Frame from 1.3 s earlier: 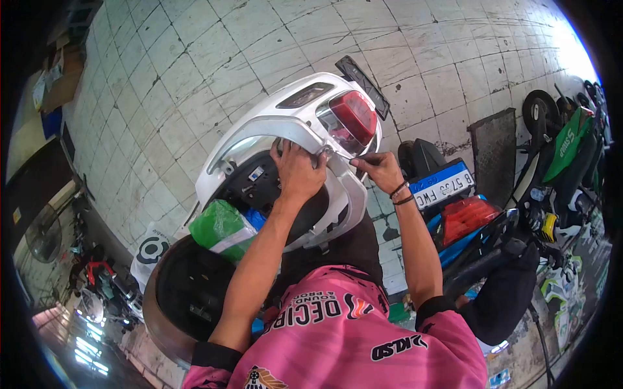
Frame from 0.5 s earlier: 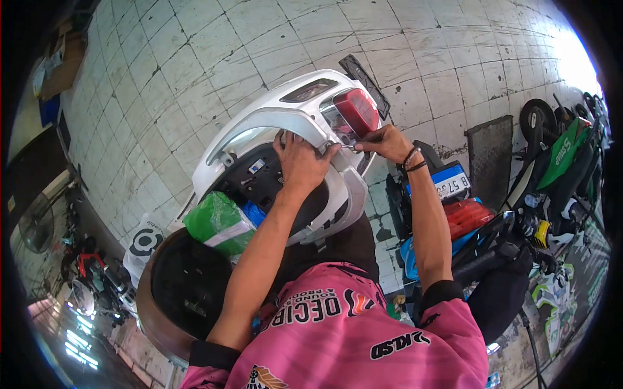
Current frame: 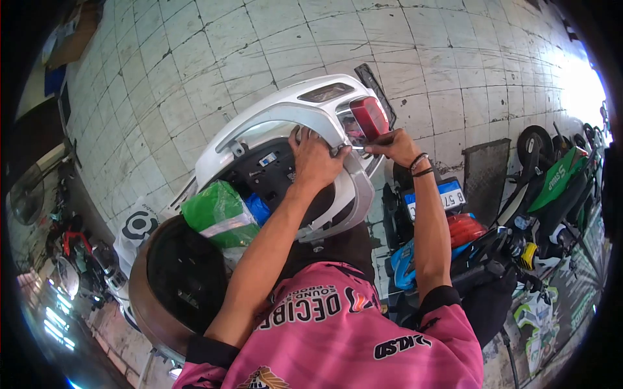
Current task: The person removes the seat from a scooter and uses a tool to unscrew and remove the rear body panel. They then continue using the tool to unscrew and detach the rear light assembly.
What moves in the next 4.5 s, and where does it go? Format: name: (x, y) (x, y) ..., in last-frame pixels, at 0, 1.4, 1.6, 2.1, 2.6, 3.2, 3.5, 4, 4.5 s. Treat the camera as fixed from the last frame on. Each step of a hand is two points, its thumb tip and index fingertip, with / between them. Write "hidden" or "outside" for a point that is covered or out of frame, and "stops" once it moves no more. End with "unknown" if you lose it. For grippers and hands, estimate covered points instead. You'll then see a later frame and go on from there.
metal T-handle wrench: (360, 148) (337, 96) (336, 104) (341, 130) (382, 161) (370, 161) (375, 150) (362, 155) (376, 153)
left hand: (348, 146)/(337, 129) (347, 141)/(330, 131) (346, 145)/(332, 129) (339, 154)/(334, 134) (334, 159)/(320, 151) (317, 161)/(325, 164) (314, 159)/(326, 164) (325, 161)/(334, 167) (359, 141)/(365, 145)
right hand: (368, 147)/(372, 146) (345, 60)/(345, 64) (337, 124)/(341, 122) (341, 121)/(342, 127) (386, 162)/(391, 164) (373, 163)/(378, 162) (379, 140)/(380, 151) (377, 158)/(368, 144) (381, 147)/(378, 159)

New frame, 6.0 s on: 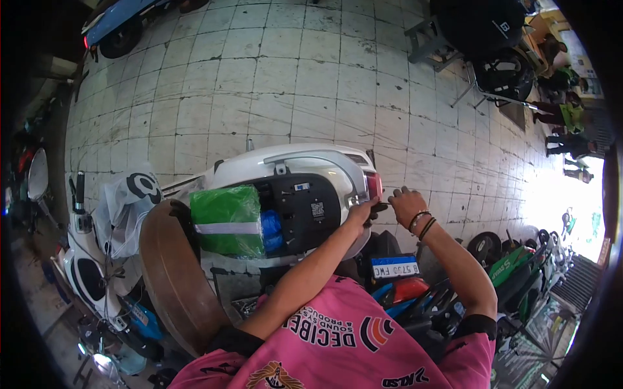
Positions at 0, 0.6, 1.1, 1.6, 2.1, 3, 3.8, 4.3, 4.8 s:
right hand: (399, 207)/(394, 202) (390, 203)/(386, 203) (387, 206)/(384, 209) (396, 202)/(394, 200) (393, 198)/(388, 204) (389, 214)/(390, 213) (398, 213)/(384, 199) (400, 213)/(392, 202) (389, 204)/(390, 203)

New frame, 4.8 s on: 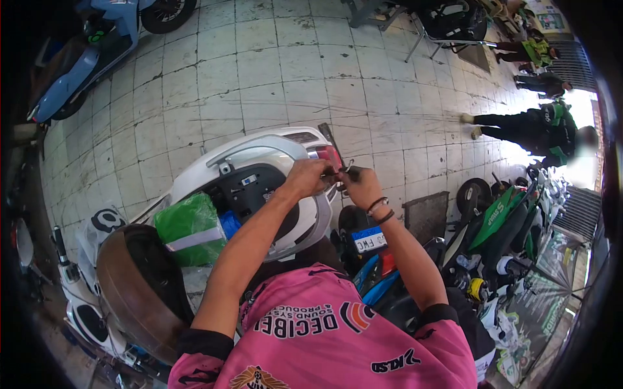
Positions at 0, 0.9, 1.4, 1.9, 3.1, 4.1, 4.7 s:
left hand: (334, 177)/(333, 165) (333, 179)/(334, 170) (333, 180)/(333, 171) (330, 177)/(333, 165) (330, 181)/(331, 173) (320, 180)/(325, 169) (332, 173)/(335, 165)
right hand: (342, 175)/(343, 174) (349, 186)/(341, 173) (351, 175)/(346, 170) (348, 181)/(341, 176) (344, 180)/(343, 160) (363, 167)/(343, 170) (356, 159)/(345, 163)

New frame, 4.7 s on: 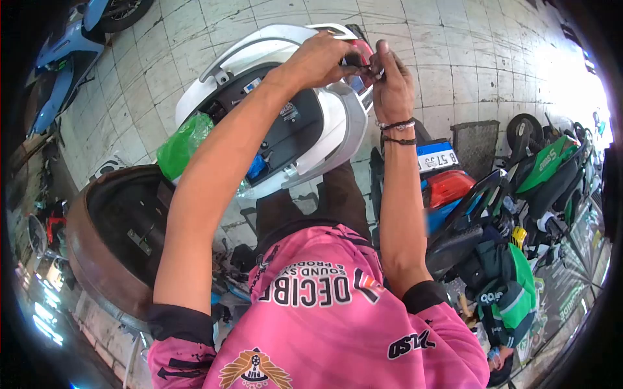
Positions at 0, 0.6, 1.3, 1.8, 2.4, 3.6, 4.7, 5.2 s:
right hand: (387, 45)/(371, 52) (387, 61)/(376, 55) (385, 45)/(368, 53) (376, 60)/(384, 52) (388, 35)/(370, 39) (381, 57)/(371, 40) (375, 72)/(388, 72) (359, 80)/(356, 69)

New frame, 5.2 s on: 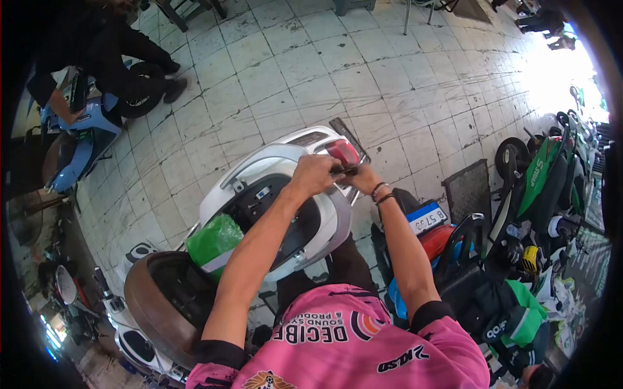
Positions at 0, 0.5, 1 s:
metal T-handle wrench: (350, 168) (343, 153) (250, 182)
left hand: (343, 175)/(341, 166) (346, 154)/(340, 147) (259, 184)/(256, 185)
right hand: (343, 176)/(340, 167) (324, 177)/(327, 168) (321, 179)/(327, 171)

